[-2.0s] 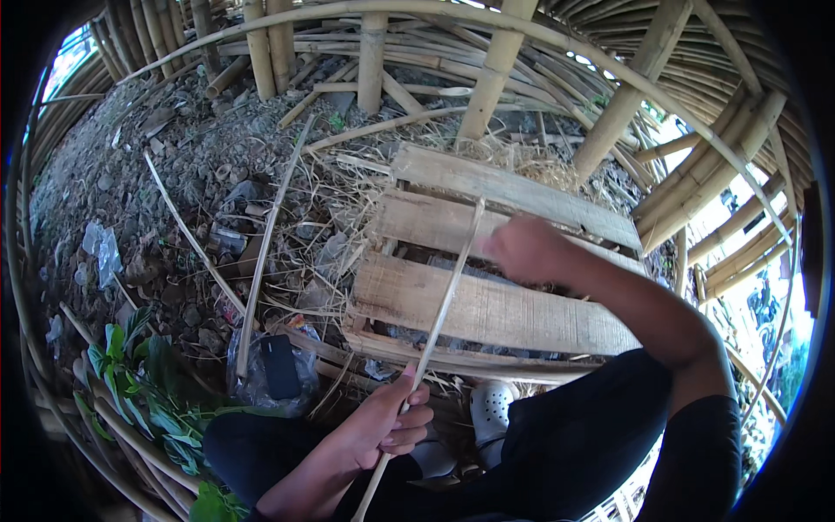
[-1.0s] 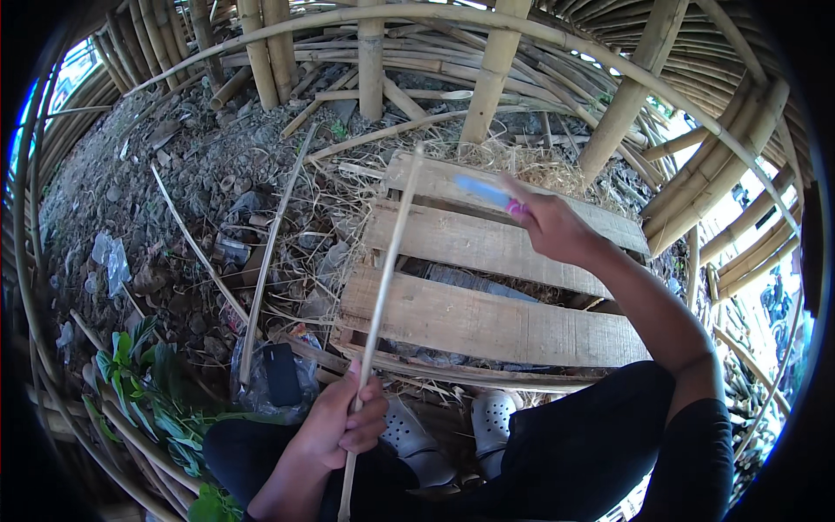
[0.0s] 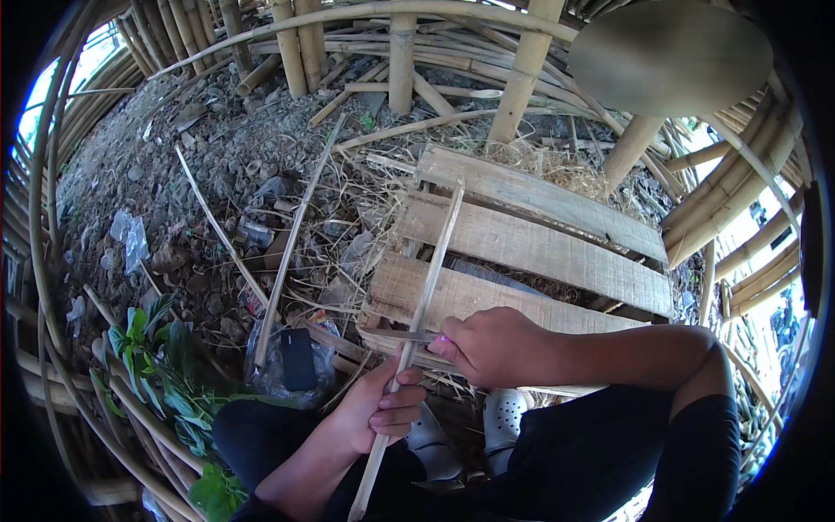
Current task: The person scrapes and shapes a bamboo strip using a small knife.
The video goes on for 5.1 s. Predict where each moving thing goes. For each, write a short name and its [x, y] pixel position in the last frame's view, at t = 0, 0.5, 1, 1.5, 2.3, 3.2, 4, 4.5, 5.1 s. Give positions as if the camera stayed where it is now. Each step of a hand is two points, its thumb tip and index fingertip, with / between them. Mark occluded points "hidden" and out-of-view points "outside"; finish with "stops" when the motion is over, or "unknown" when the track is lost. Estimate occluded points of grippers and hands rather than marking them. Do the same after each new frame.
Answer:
flat bamboo strip: [412, 337] [415, 349] [422, 354] [426, 358] [426, 355] [425, 360] [443, 364] [451, 365] [434, 351]
small pink-handled knife: [425, 339] [418, 355] [440, 309] [445, 299] [451, 294] [463, 264] [498, 229] [512, 248] [475, 282]
left hand: [398, 351]/[398, 382] [410, 360]/[403, 384] [423, 373]/[410, 396] [426, 379]/[415, 402] [427, 386]/[410, 406] [425, 386]/[404, 407] [436, 396]/[417, 420] [441, 400]/[423, 417] [427, 386]/[408, 404]
right hand: [439, 345]/[462, 343] [434, 343]/[460, 355] [450, 295]/[475, 307] [448, 307]/[476, 318] [461, 282]/[485, 294] [474, 261]/[497, 282] [514, 225]/[531, 245] [519, 232]/[536, 252] [488, 269]/[511, 281]

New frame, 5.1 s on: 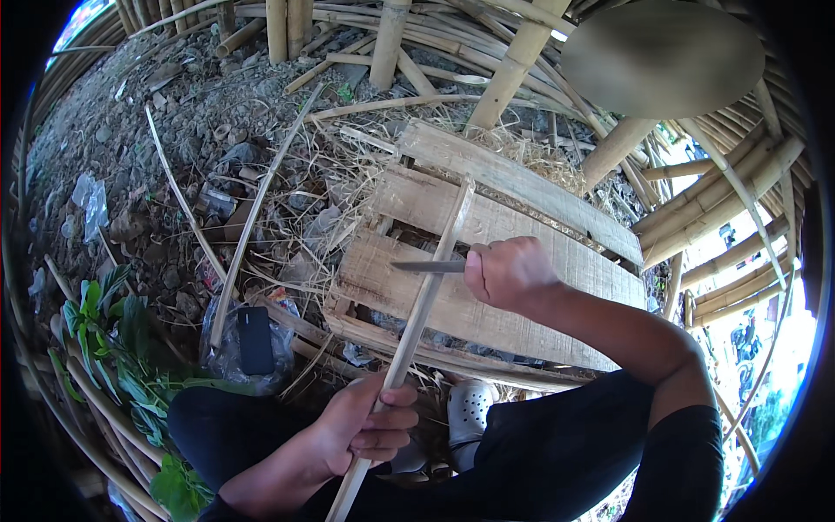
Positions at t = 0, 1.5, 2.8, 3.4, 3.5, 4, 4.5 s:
flat bamboo strip: [410, 339] [414, 336] [411, 326] [389, 302] [390, 306] [424, 322] [394, 318]
small pink-handled knife: [454, 266] [449, 271] [473, 228] [410, 298] [400, 311] [448, 333] [392, 358]
left hand: [400, 377]/[381, 398] [405, 383]/[383, 400] [382, 341]/[403, 391] [357, 329]/[373, 371] [363, 328]/[375, 371] [397, 351]/[400, 394] [370, 345]/[381, 385]
right hand: [470, 254]/[491, 268] [467, 244]/[488, 261] [463, 234]/[480, 252] [427, 295]/[447, 307] [414, 298]/[435, 313] [468, 316]/[488, 348] [416, 334]/[440, 351]

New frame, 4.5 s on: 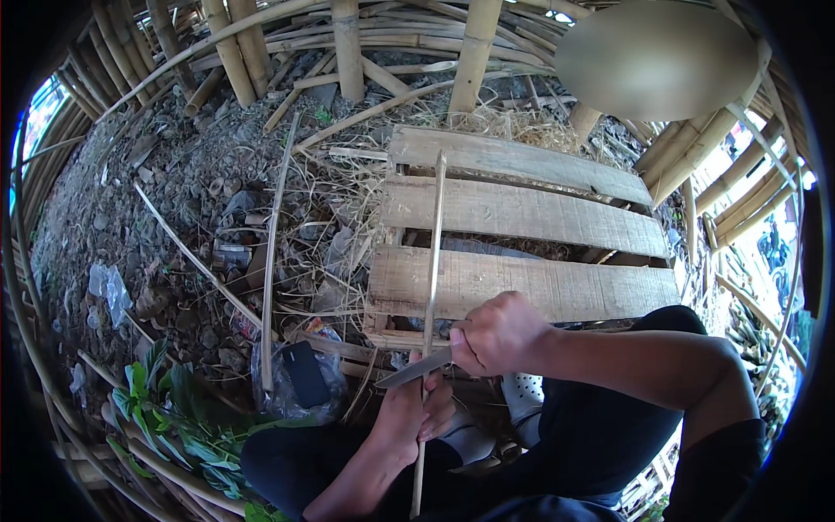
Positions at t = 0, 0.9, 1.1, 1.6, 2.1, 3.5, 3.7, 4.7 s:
flat bamboo strip: [429, 324] [424, 320] [428, 319] [413, 316] [427, 324] [458, 327] [461, 329] [425, 314]
small pink-handled knife: [437, 360] [429, 299] [419, 370] [417, 343] [450, 241] [502, 170] [547, 138] [596, 133]
left hand: [414, 354]/[434, 388] [423, 374]/[420, 402] [412, 369]/[421, 407] [402, 369]/[414, 406] [417, 368]/[424, 404] [446, 384]/[443, 417] [448, 386]/[444, 421] [410, 353]/[421, 388]
right hand: [453, 333]/[480, 342] [452, 283]/[482, 303] [438, 345]/[465, 344] [440, 321]/[464, 333] [465, 244]/[493, 269] [521, 155]/[535, 177] [552, 133]/[563, 156] [593, 128]/[612, 170]

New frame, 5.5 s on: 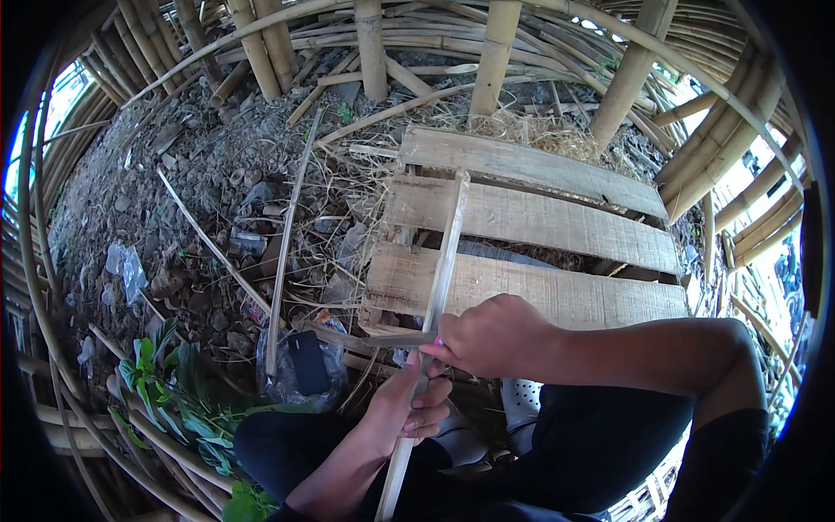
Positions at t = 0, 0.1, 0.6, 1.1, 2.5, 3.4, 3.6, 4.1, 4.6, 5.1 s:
small pink-handled knife: [423, 339] [430, 327] [439, 316] [431, 342] [464, 260] [454, 296] [474, 243] [471, 245] [483, 219] [466, 260]
left hand: [411, 351]/[433, 376] [414, 353]/[435, 381] [411, 349]/[433, 386] [416, 352]/[430, 383] [415, 353]/[429, 389] stops
right hand: [428, 355]/[470, 336] [437, 337]/[477, 319] [449, 319]/[482, 312] [443, 346]/[474, 337] [464, 276]/[499, 274] [469, 283]/[499, 274] [482, 254]/[509, 249] [474, 251]/[509, 253] [484, 229]/[513, 230] [475, 267]/[502, 263]

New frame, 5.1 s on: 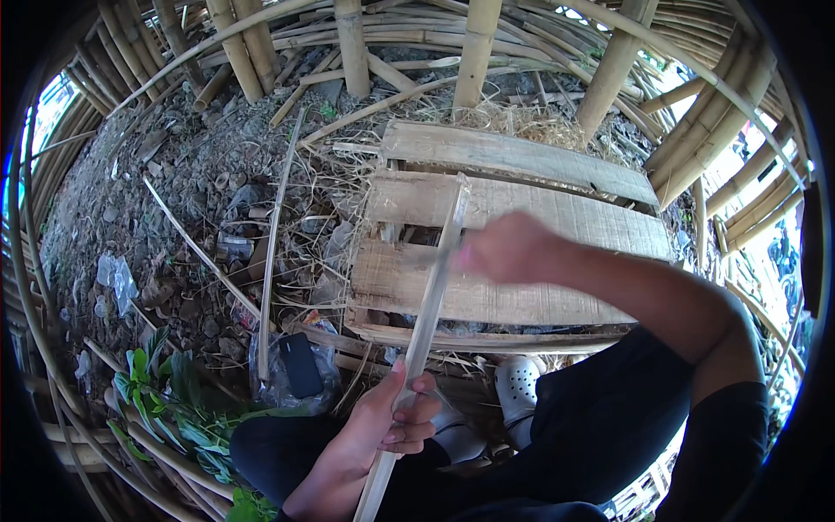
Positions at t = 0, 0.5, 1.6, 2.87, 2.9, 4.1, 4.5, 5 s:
flat bamboo strip: [421, 338] [422, 338] [432, 344] [361, 313] [362, 312] [348, 316] [353, 318] [382, 319]
small pink-handled knife: [451, 256] [442, 279] [500, 180] [508, 189] [505, 202] [490, 207] [477, 182] [503, 154]
left hand: [405, 358]/[419, 395] [405, 362]/[418, 396] [408, 357]/[426, 395] [345, 342]/[366, 369] [345, 342]/[366, 369] [336, 336]/[358, 360] [338, 339]/[361, 362] [365, 343]/[386, 368]
right hand: [461, 262]/[489, 257] [447, 283]/[485, 284] [500, 182]/[530, 196] [536, 220]/[523, 185] [528, 235]/[519, 202] [534, 229]/[512, 186] [513, 214]/[491, 172] [499, 200]/[471, 202]

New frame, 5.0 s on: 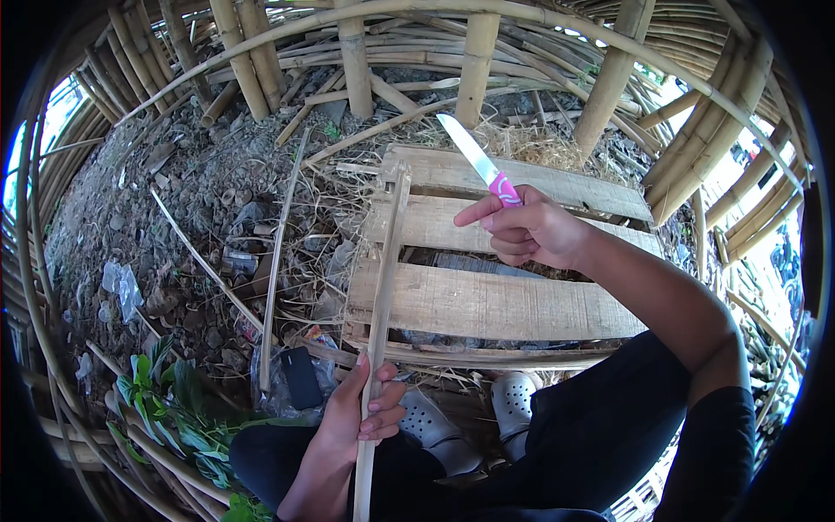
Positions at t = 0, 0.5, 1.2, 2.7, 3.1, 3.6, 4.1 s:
flat bamboo strip: [378, 333] [396, 337] [434, 313] [416, 325] stops
small pink-handled knife: [493, 177] [480, 215] [445, 259] [409, 356] [424, 308] [432, 299] [418, 348]
left hand: [361, 355]/[381, 379] [377, 359]/[396, 387] [400, 364]/[422, 386] [405, 380]/[398, 397] [407, 380]/[403, 398] [407, 380]/[405, 405] [407, 379]/[400, 398]
right hand: [489, 221]/[463, 223] [458, 260]/[446, 242] [460, 257]/[453, 259] [415, 355]/[456, 349] [423, 317]/[463, 316] [435, 300]/[477, 306] [424, 350]/[462, 341]

